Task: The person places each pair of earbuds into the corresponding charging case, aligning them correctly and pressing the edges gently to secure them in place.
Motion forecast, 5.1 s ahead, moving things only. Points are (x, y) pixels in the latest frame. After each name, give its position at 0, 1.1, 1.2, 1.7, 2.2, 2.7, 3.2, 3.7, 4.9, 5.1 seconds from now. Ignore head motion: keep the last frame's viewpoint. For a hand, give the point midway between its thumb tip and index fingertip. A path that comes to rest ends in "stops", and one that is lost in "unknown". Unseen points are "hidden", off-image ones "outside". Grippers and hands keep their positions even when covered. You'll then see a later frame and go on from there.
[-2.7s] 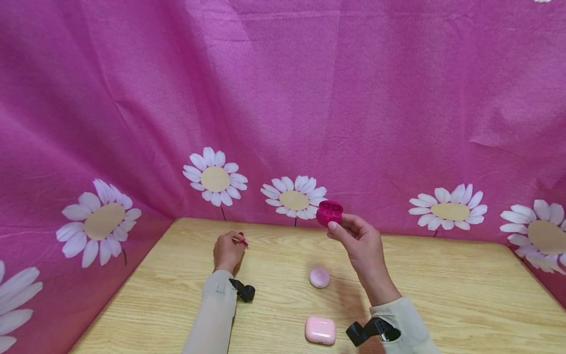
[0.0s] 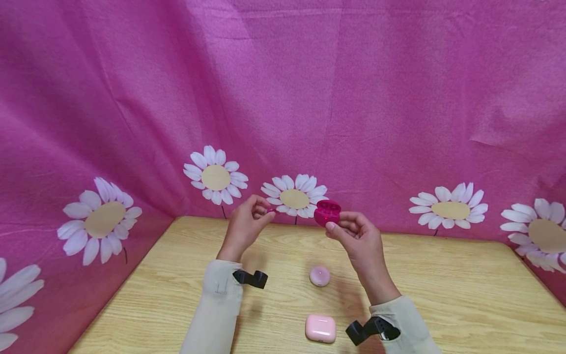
magenta charging case: (326, 212) (321, 216) (320, 217) (318, 219) stops
magenta earbud: (271, 208) (289, 204) (291, 204) (301, 208) (308, 213) stops
left hand: (276, 209) (291, 202) (293, 202) (303, 205) (310, 210) stops
right hand: (333, 219) (329, 222) (328, 223) (325, 225) stops

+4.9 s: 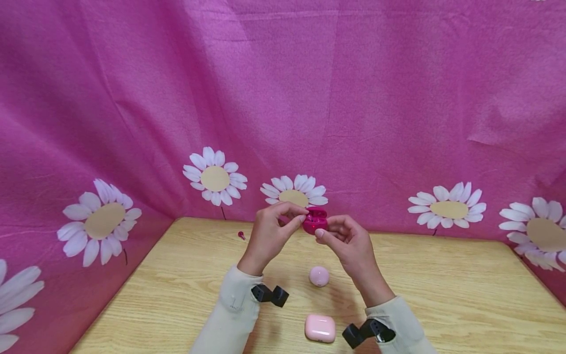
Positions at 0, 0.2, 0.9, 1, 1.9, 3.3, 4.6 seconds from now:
left hand: (309, 213) (309, 213) (307, 211) (306, 210) (283, 199) (255, 227) (253, 238)

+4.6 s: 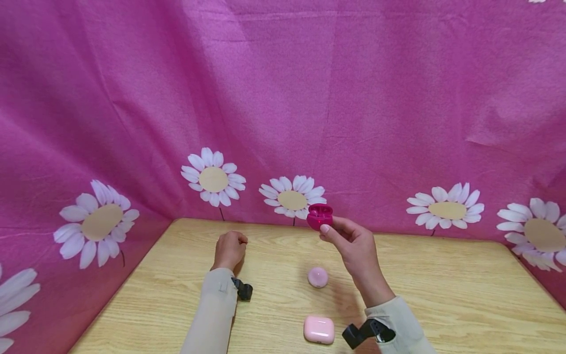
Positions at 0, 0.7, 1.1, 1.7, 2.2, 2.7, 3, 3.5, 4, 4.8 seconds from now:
magenta earbud: (241, 241) (242, 241) (244, 240) (253, 237) (261, 225) (267, 212) (274, 209) (281, 210) (291, 210) (301, 212)
left hand: (252, 239) (253, 241) (253, 241) (260, 234) (267, 219) (274, 207) (281, 207) (285, 205) (292, 207) (303, 212)

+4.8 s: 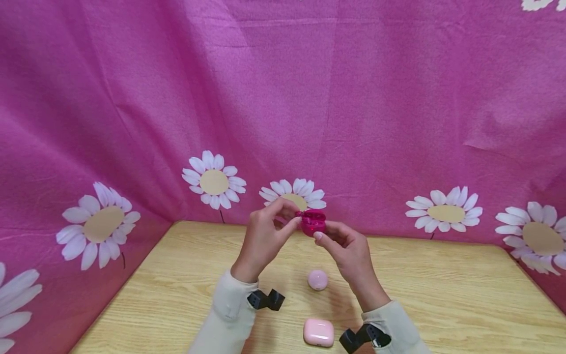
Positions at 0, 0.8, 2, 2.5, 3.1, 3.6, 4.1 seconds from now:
magenta earbud: (301, 214) (308, 217) (310, 221) (312, 221) (312, 221) (317, 222) (321, 219)
left hand: (303, 214) (310, 215) (313, 218) (315, 219) (313, 219) (312, 216) (311, 214)

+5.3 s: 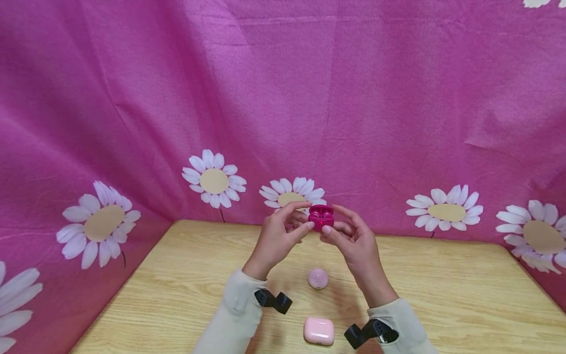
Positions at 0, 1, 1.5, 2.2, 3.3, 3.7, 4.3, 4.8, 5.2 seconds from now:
magenta charging case: (321, 218) (320, 219) (320, 219) (320, 220) (318, 220) (318, 219) (320, 223) (320, 229) (319, 233)
left hand: (315, 213) (315, 214) (315, 215) (316, 216) (315, 218) (314, 216) (315, 221) (315, 227) (315, 231)
right hand: (330, 215) (329, 215) (329, 216) (329, 218) (330, 220) (330, 222) (330, 225) (331, 228) (332, 231)

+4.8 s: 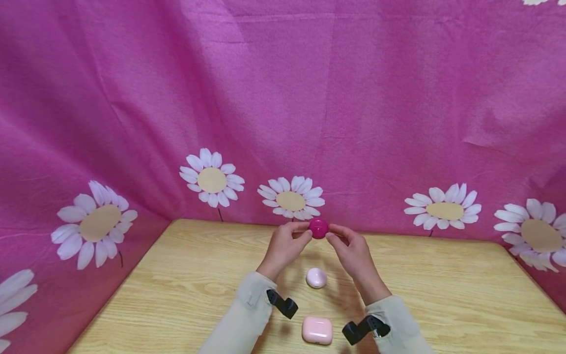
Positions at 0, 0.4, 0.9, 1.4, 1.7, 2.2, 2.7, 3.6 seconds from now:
magenta charging case: (318, 228) (318, 233) (318, 242) (317, 247) (316, 250) stops
left hand: (313, 226) (313, 230) (315, 239) (313, 243) stops
right hand: (330, 227) (330, 230) (333, 237) (330, 240) stops

